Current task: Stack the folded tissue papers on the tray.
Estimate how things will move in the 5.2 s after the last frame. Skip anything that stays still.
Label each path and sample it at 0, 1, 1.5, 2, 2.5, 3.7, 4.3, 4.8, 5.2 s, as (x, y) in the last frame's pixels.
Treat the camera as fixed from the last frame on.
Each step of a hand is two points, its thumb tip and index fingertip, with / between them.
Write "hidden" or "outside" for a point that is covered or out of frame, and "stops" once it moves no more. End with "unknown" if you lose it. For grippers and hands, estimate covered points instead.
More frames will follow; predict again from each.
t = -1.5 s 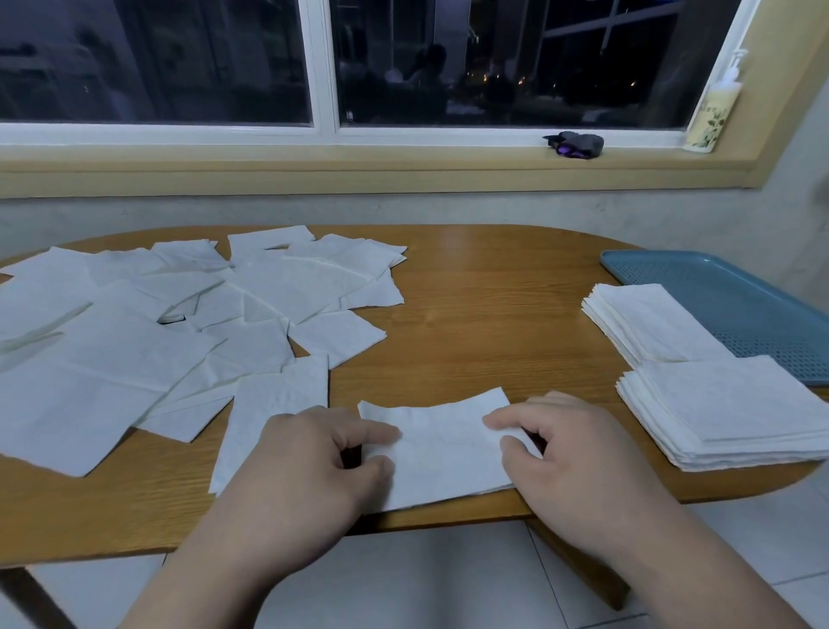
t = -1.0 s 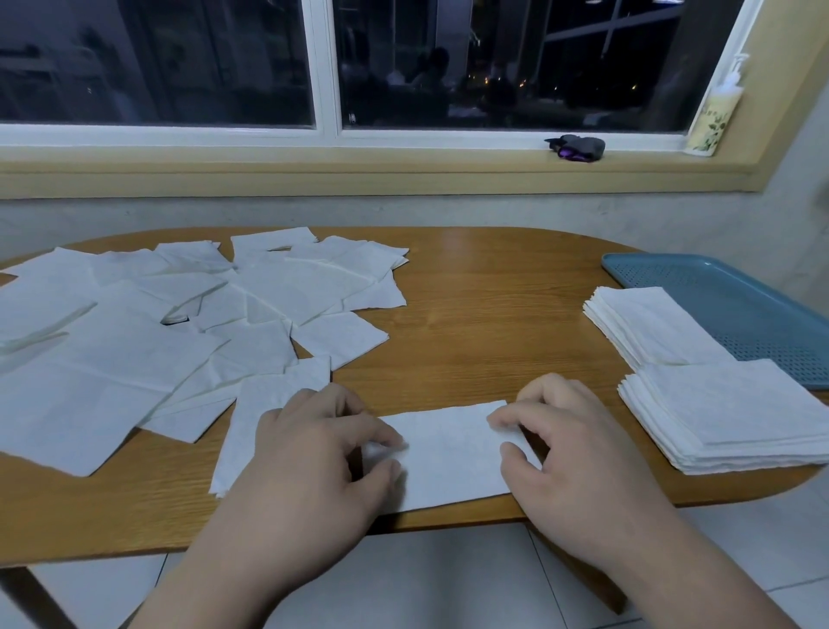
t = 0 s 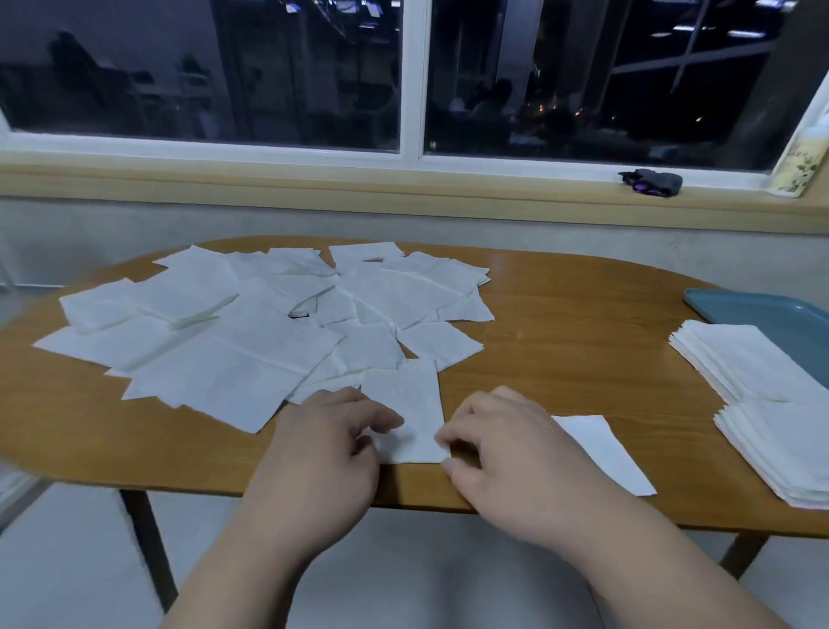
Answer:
folded white tissue: (404, 409) (388, 414) (387, 374) (509, 408) (574, 439) (585, 449) (552, 465) stops
folded white tissue: hidden hidden (419, 402) (419, 402) (419, 402) (419, 402) (419, 402) (397, 415) (400, 443)
left hand: (358, 440)/(404, 427) (408, 434)/(419, 423) (385, 371)/(397, 387) (441, 372)/(445, 324) (507, 432)/(527, 440) (532, 471)/(533, 469) (435, 445)/(456, 440) (371, 463)/(400, 441) (395, 507)/(404, 497)
right hand: (441, 439)/(423, 428) (442, 420)/(444, 433) (455, 377)/(457, 311) (558, 395)/(556, 338) (608, 418)/(585, 418) (600, 458)/(579, 460) (559, 454)/(532, 451) (422, 458)/(432, 468) (418, 509)/(403, 464)

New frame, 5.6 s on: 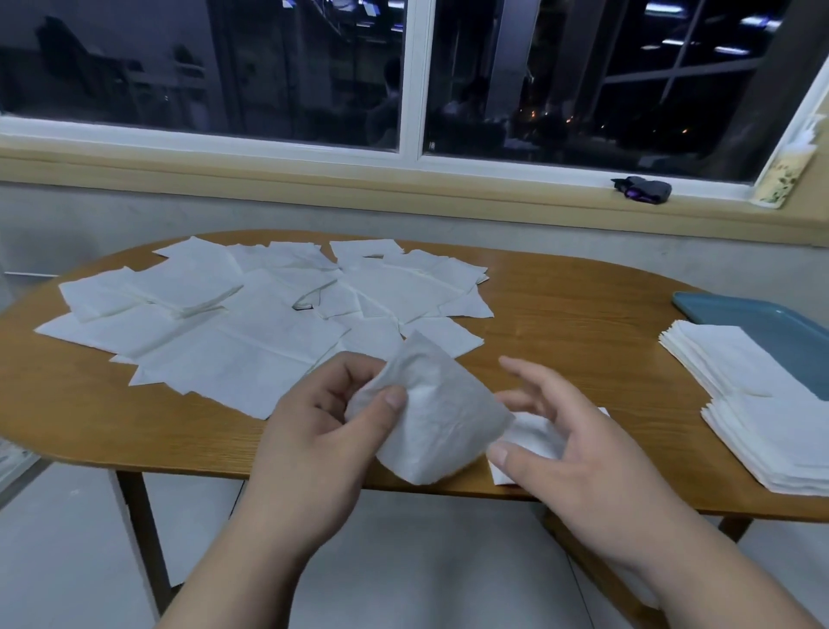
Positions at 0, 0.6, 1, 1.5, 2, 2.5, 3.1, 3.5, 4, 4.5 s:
folded white tissue: (431, 410) (530, 412) (558, 433) (545, 445) (548, 446) (496, 444) (496, 444) (496, 444) (496, 444) hidden
folded white tissue: (447, 336) (447, 336) (447, 336) (447, 336) (447, 336) (447, 336) (430, 335) (449, 349) (483, 388) (495, 424)
left hand: (401, 395)/(408, 394) (469, 375)/(474, 343) (527, 433)/(548, 427) (521, 446)/(527, 441) (528, 458)/(530, 442) (468, 449)/(476, 425) (422, 404)/(434, 398) (424, 394)/(416, 320) (427, 369)/(427, 307) (456, 407)/(474, 399)
right hand: (484, 443)/(492, 356) (576, 421)/(560, 412) (611, 414)/(588, 408) (603, 433)/(576, 423) (599, 438)/(574, 441) (538, 390)/(520, 391) (451, 344)/(448, 357) (485, 349)/(476, 356) (524, 374)/(542, 296) (542, 395)/(527, 405)

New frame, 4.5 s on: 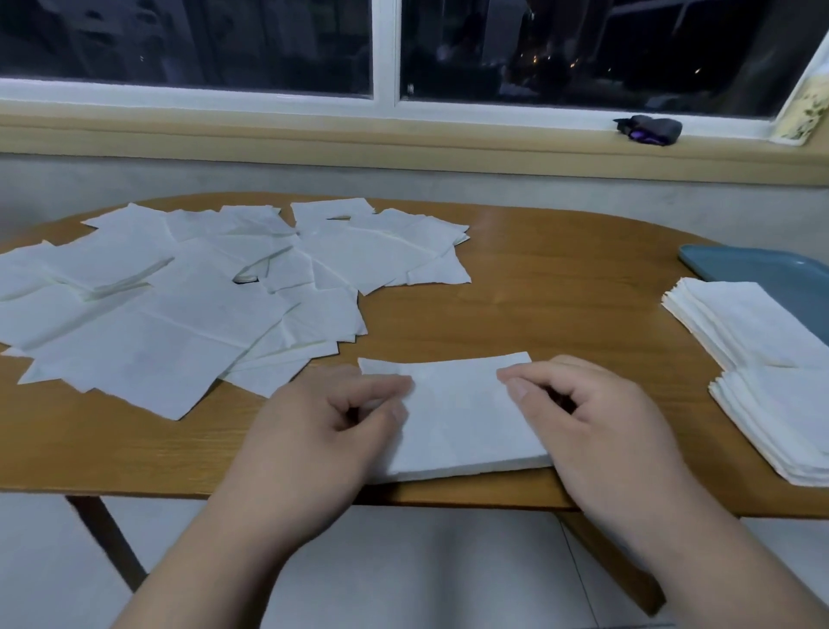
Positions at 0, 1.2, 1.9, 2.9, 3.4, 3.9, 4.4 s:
small stack of folded white tissues: hidden hidden (471, 455) (598, 453) (817, 432) (686, 419) (645, 385)
left hand: (403, 399)/(424, 389) (404, 438)/(416, 429) (423, 465)/(442, 415) (535, 469)/(556, 426) (748, 411)/(756, 372) (618, 367)/(631, 353) (642, 391)/(637, 363)
right hand: (511, 380)/(492, 393) (519, 403)/(492, 388) (539, 443)/(504, 423) (670, 440)/(647, 438) outside (764, 444)/(739, 386) (791, 471)/(762, 455)

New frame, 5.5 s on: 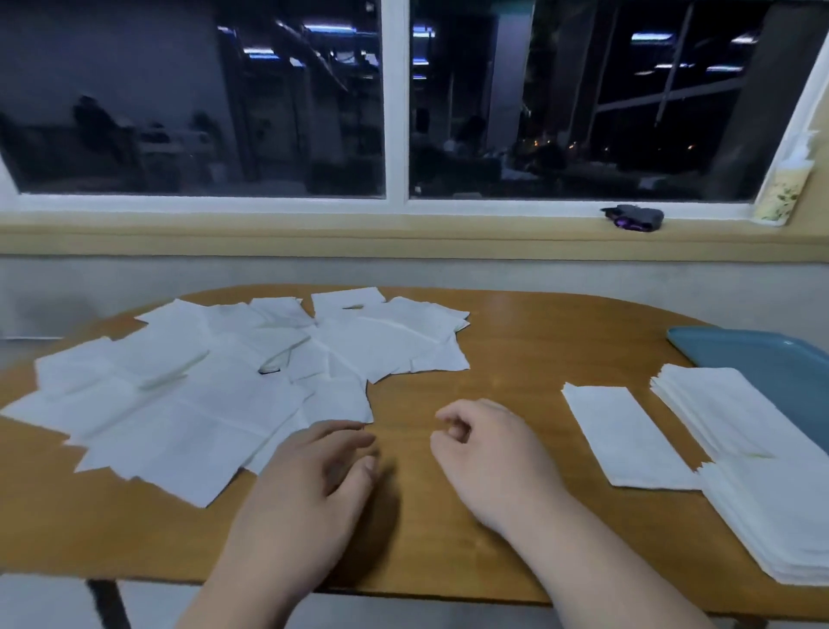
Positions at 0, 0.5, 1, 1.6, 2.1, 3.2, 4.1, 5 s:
folded white tissue: (370, 344) (358, 345) (356, 347) (456, 475) (470, 487) (483, 536) (524, 512) (463, 527)
left hand: (374, 456)/(385, 445) (330, 429)/(346, 419) (335, 428)/(347, 415) (403, 526)/(419, 525) (415, 539)/(430, 531) (449, 574)/(452, 583) (498, 503)/(508, 422) (437, 537)/(447, 526)
right hand: (440, 424)/(432, 410) (363, 373)/(369, 368) (394, 361)/(389, 369) (524, 513)/(510, 484) (536, 515)/(531, 527) (543, 572)/(527, 564) (586, 512)/(561, 514) (528, 503)/(503, 488)

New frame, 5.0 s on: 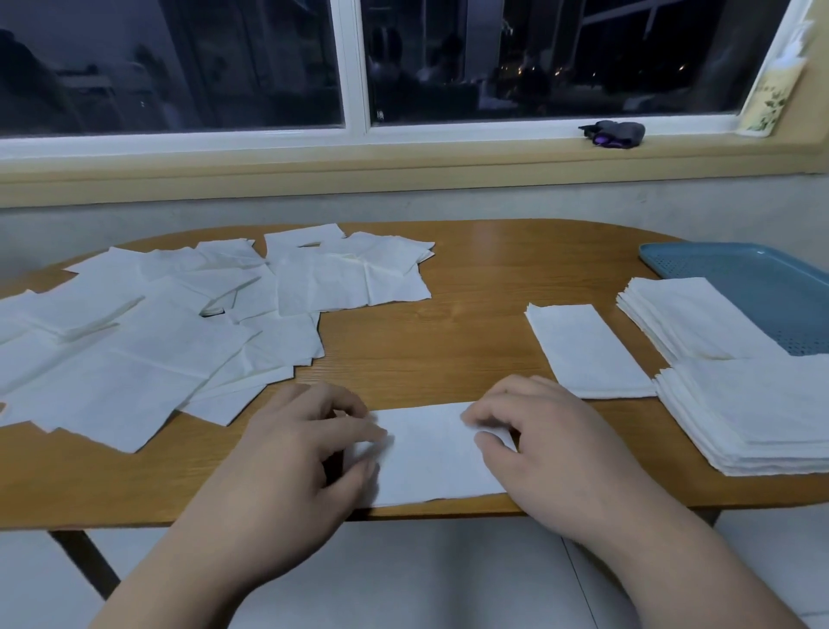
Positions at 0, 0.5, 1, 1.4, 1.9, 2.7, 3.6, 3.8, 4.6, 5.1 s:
folded white tissue: (425, 453) (388, 448) (402, 452) stops
folded white tissue: (341, 281) (341, 281) (330, 281) (335, 280) (366, 330) (465, 449) (478, 468) (470, 461) (467, 462) (396, 446)
left hand: (379, 460)/(392, 449) (305, 457)/(325, 447) (283, 435)/(306, 424) (279, 421)/(303, 416) (309, 420)/(308, 340) (380, 455)/(418, 428) (439, 505)/(444, 475) (446, 546)/(456, 483) (415, 447)/(444, 446) (338, 396)/(327, 322)
right hand: (479, 421)/(455, 409) (439, 406)/(420, 409) (363, 306)/(357, 289) (376, 285)/(372, 299) (436, 334)/(425, 344) (481, 559)/(460, 418) (505, 530)/(497, 493) (525, 485)/(514, 496) (524, 446)/(497, 447) (457, 390)/(424, 368)

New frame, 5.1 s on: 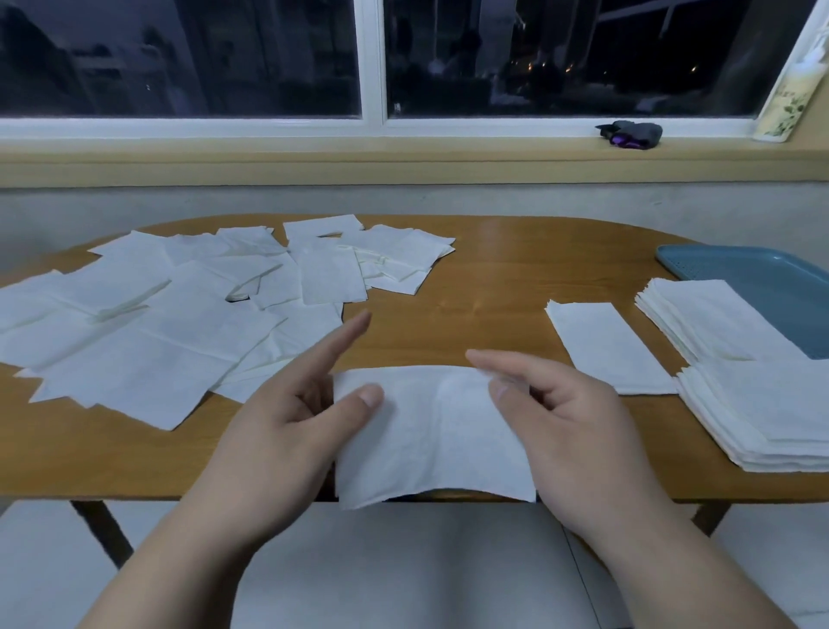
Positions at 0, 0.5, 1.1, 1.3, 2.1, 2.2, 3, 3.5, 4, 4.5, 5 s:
folded white tissue: (435, 431) (397, 408) (388, 432) (387, 429) (376, 438) (376, 438) (376, 438) (376, 438) (376, 438) hidden hidden
folded white tissue: (332, 274) (332, 274) (332, 274) (332, 274) (332, 274) (332, 274) (318, 267) (337, 339) (376, 412) (386, 414) (393, 426)
left hand: (382, 381)/(375, 309) (337, 383)/(355, 362) (327, 405)/(361, 395) (329, 410)/(352, 383) (313, 409)/(331, 407) (302, 398)/(321, 396) (287, 374)/(307, 380) (282, 362)/(234, 268) (318, 384)/(316, 321) (321, 383)/(344, 373) (327, 395)/(350, 373)
right hand: (493, 379)/(464, 357) (452, 383)/(434, 365) (446, 405)/(418, 387) (449, 411)/(425, 391) (410, 356)/(394, 353) (384, 327)/(372, 328) (323, 290)/(325, 300) (313, 310)/(311, 319) (394, 389)/(370, 302) (421, 381)/(397, 359) (440, 398)/(417, 387)

